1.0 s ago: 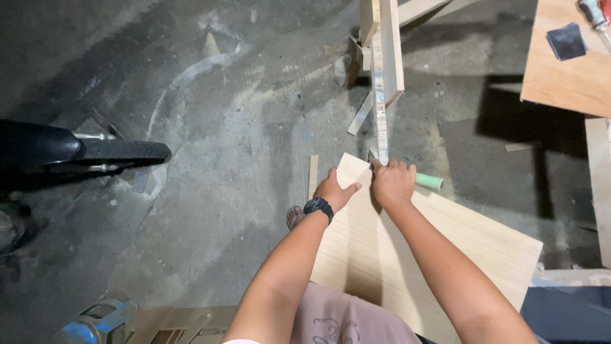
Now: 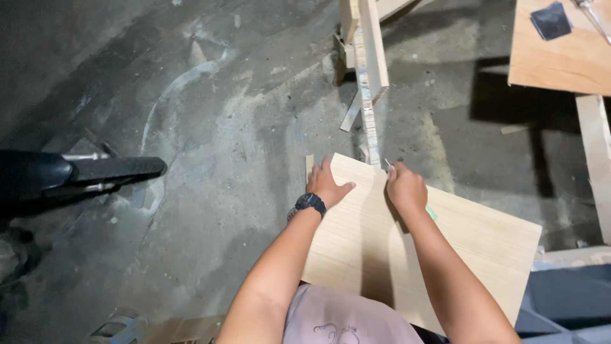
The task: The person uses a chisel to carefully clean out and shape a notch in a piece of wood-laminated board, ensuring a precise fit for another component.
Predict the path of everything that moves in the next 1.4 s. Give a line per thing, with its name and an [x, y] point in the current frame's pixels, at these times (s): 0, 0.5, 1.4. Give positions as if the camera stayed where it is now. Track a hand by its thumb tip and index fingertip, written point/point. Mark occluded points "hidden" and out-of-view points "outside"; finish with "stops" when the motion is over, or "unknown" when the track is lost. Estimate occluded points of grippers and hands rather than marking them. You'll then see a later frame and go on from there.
chisel with green handle: [409, 189] [405, 214] [391, 185]
left hand: [355, 188]/[329, 167] [365, 164]/[356, 165] [358, 184]/[333, 171]
right hand: [391, 175]/[389, 173] [389, 209]/[396, 202] [381, 185]/[380, 171]

